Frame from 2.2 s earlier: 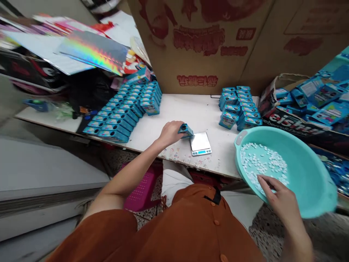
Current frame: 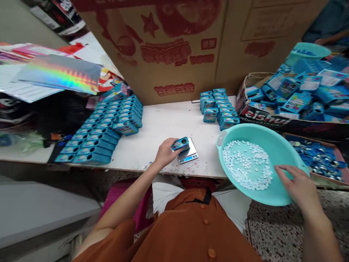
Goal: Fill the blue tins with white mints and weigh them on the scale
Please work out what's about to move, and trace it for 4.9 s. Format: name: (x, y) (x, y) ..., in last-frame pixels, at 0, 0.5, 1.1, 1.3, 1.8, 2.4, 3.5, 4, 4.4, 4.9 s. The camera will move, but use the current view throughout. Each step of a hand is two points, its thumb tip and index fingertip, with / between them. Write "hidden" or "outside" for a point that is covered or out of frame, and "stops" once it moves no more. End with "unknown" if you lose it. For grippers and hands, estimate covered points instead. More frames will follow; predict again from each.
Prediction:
handful of white mints: hidden hidden hidden hidden (237, 174) (243, 159) (190, 128) stops
left hand: (182, 148)/(179, 140) (184, 148)/(180, 134) (164, 154)/(158, 146) (160, 155)/(156, 149) (161, 156)/(159, 151) stops
right hand: (277, 169)/(276, 169) (274, 173)/(275, 174) (256, 172)/(258, 171) (243, 176)/(248, 178) (232, 175)/(238, 178) (236, 149)/(243, 159) (191, 119)/(189, 125) stops

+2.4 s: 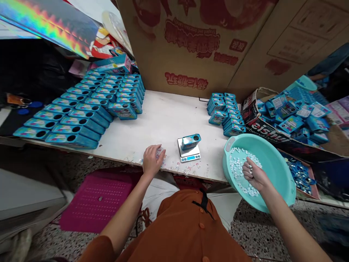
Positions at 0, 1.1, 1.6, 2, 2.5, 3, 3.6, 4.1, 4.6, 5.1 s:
blue mint tin: (191, 142) (191, 142) (191, 142) (191, 142) (191, 142) (191, 142) (191, 142) (189, 142) (235, 155) (251, 162)
handful of white mints: (250, 169) (204, 128) (202, 129) (202, 128) (203, 129) (211, 130) (266, 161) (259, 167) (253, 173) (250, 171)
left hand: (164, 151)/(163, 146) (163, 152)/(162, 146) (163, 151)/(162, 147) (163, 151)/(162, 147) (163, 151)/(163, 148) (163, 151)/(163, 148) (163, 150)/(163, 149) (190, 149)/(183, 136) (229, 153)/(240, 150) (250, 160)/(260, 162)
right hand: (245, 158)/(249, 168) (207, 119)/(206, 125) (206, 118)/(205, 125) (205, 119)/(202, 126) (206, 119)/(203, 125) (214, 120)/(213, 126) (266, 152)/(267, 164) (259, 165)/(254, 170) (255, 170)/(249, 169) (254, 165)/(257, 168)

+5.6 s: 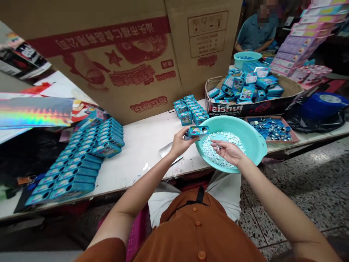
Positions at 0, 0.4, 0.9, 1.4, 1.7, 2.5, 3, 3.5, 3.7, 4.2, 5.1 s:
blue mint tin: (197, 132) (169, 141) (167, 146) (168, 146) (168, 146) (168, 146) (168, 146) (168, 146) (168, 146) (168, 146) (152, 147)
handful of white mints: (218, 148) (211, 140) (185, 135) (177, 133) (176, 130) (164, 134) (161, 135) hidden hidden hidden hidden
left hand: (199, 138)/(195, 129) (172, 145)/(167, 141) (168, 149)/(164, 146) (149, 167)/(143, 164) (148, 168)/(145, 165) (151, 168)/(147, 165) (151, 168)/(148, 165) (151, 168)/(148, 165) (151, 168)/(148, 165) (150, 168)/(148, 166) (153, 150)/(151, 145)
right hand: (216, 144)/(213, 140) (209, 135)/(206, 137) (185, 131)/(181, 130) (177, 129)/(174, 128) (174, 127)/(172, 124) (161, 131)/(162, 129) (158, 133)/(158, 132) (158, 133)/(158, 131) (158, 131)/(157, 130) (158, 135)/(159, 135) unknown

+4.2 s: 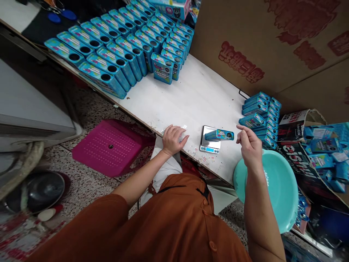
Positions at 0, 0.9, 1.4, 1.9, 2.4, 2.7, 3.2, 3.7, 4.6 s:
blue mint tin: (219, 135) (209, 122) (162, 76) stops
blue mint tin: (252, 121) (252, 121) (252, 121) (252, 121) (254, 121) (253, 124) (226, 132) (217, 133) (218, 133)
left hand: (188, 136)/(186, 131) (209, 129)/(212, 122) (162, 80)/(168, 72) (224, 113)/(236, 106) (252, 127)/(265, 115) (251, 127)/(256, 122) (228, 137)/(228, 127) (212, 144)/(213, 123) (192, 133)/(191, 127)

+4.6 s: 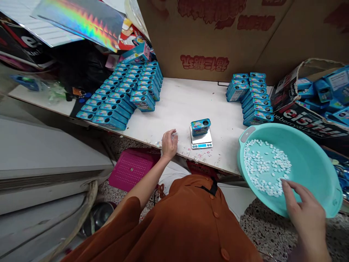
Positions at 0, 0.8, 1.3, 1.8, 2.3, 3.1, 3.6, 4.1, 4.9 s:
pinch of white mints: hidden hidden (248, 163) (258, 160) (250, 136) (204, 120) hidden hidden hidden
right hand: (282, 183)/(280, 181) (245, 168)/(244, 167) (246, 164)/(247, 165) (258, 155)/(255, 157) (248, 139)/(247, 136) (208, 121)/(203, 121) (210, 120)/(206, 118) (336, 158)/(340, 159) (243, 166)/(243, 165)

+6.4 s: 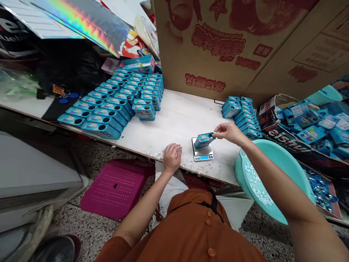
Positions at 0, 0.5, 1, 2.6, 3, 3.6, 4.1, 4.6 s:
blue mint tin: (204, 140) (204, 140) (204, 140) (144, 119) (141, 118) stops
blue mint tin: (231, 110) (231, 110) (231, 110) (231, 110) (231, 110) (233, 110) (228, 129) (228, 128)
left hand: (180, 150)/(183, 149) (180, 150)/(182, 148) (183, 147)/(183, 147) (148, 120)/(147, 111) (226, 119)/(231, 110) (232, 108)/(233, 109) (236, 127)/(236, 123) (228, 127)/(232, 127)
right hand: (212, 136)/(214, 134) (234, 138)/(234, 139) (267, 181)/(264, 181) (266, 189)/(260, 188) (283, 191)/(276, 191) unknown

